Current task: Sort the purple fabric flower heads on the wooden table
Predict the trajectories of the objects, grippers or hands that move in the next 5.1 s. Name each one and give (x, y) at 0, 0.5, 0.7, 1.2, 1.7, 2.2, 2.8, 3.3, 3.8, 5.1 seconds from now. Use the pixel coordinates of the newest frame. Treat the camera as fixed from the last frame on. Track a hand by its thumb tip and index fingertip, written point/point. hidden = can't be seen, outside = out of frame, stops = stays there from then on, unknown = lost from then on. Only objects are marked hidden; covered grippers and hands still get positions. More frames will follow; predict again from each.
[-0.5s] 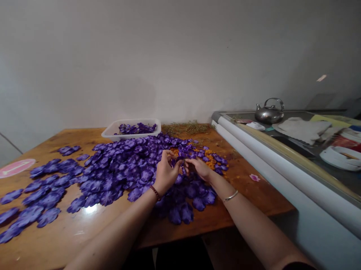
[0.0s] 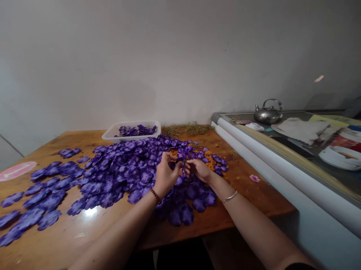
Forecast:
purple fabric flower sprig: (183, 166) (182, 167) (182, 168) (181, 168) (177, 164) (179, 167) (181, 169) (178, 160) (174, 162) (180, 164)
left hand: (179, 162)/(173, 160) (180, 163)/(173, 161) (180, 164)/(173, 162) (180, 165)/(173, 163) (172, 160)/(167, 160) (175, 164)/(170, 163) (177, 166)/(172, 164) (175, 160)/(167, 160) (174, 156)/(165, 157) (179, 160)/(178, 159)
right hand: (184, 161)/(189, 168) (183, 162)/(187, 170) (182, 164)/(188, 171) (182, 165)/(187, 171) (181, 165)/(179, 164) (267, 143)/(278, 136) (278, 152)/(287, 150) (186, 150)/(183, 152) (178, 162)/(179, 162) (179, 161)/(179, 163)

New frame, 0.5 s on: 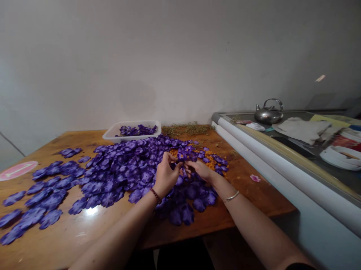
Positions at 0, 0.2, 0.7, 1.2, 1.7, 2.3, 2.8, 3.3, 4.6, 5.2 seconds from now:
purple fabric flower sprig: (183, 167) (182, 167) (182, 168) (177, 164) (179, 167) (181, 168) (179, 160) (175, 162) (180, 164) (177, 162)
left hand: (181, 163)/(174, 161) (180, 164)/(174, 162) (180, 164)/(173, 163) (173, 160)/(167, 160) (176, 164)/(171, 162) (177, 166)/(172, 163) (175, 160)/(168, 160) (175, 156)/(166, 157) (179, 160)/(178, 159) (175, 159)/(177, 159)
right hand: (183, 162)/(187, 169) (182, 164)/(188, 171) (182, 165)/(187, 171) (181, 165)/(179, 164) (267, 143)/(279, 136) (279, 152)/(287, 150) (187, 150)/(184, 152) (178, 162)/(179, 162) (179, 161)/(179, 163) (177, 160)/(179, 158)

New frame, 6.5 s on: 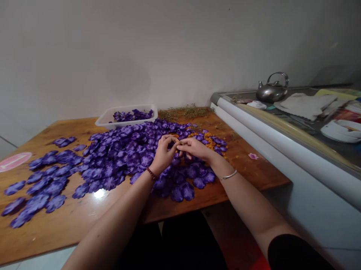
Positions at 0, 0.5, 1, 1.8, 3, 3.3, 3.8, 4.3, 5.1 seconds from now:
purple fabric flower sprig: (177, 149) (183, 139) (185, 138) (184, 138) (190, 131) (176, 144) (172, 152) (177, 149) (182, 146)
left hand: (177, 142)/(178, 143) (179, 156)/(177, 157) (178, 156)/(174, 159) (185, 155)/(187, 156) (174, 140)/(172, 143) (170, 134)/(172, 138) (167, 152)/(169, 151) (172, 145)/(174, 150) (175, 158)/(178, 159)
right hand: (175, 148)/(174, 150) (186, 132)/(183, 128) (188, 129)/(186, 131) (191, 132)/(187, 129) (199, 123)/(195, 126) (176, 142)/(182, 142) (175, 159)/(177, 153) (180, 147)/(186, 145) (183, 141)/(190, 142)

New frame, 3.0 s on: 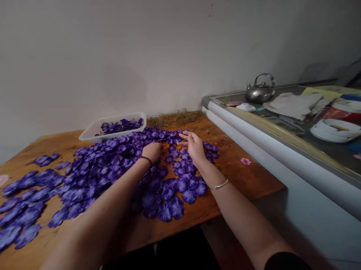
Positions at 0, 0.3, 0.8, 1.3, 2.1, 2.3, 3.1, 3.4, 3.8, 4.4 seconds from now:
purple fabric flower sprig: (178, 140) (163, 156) (161, 163) (166, 160) (171, 156) (169, 157) (165, 157) (164, 157) (164, 157) (162, 160)
left hand: (163, 150)/(162, 152) (158, 144)/(160, 148) (155, 164)/(158, 162) (160, 157)/(163, 160) (165, 170)/(168, 170) (163, 162)/(165, 161) (162, 156)/(165, 153) (161, 157)/(163, 154) (162, 159)/(157, 152) (160, 161)/(155, 155)
right hand: (187, 131)/(183, 134) (163, 153)/(170, 152) (165, 170)/(167, 164) (169, 157)/(175, 155) (173, 150)/(179, 152) (172, 151)/(178, 152) (166, 152)/(175, 152) (164, 152)/(175, 153) (164, 153)/(174, 153) (162, 158)/(170, 159)

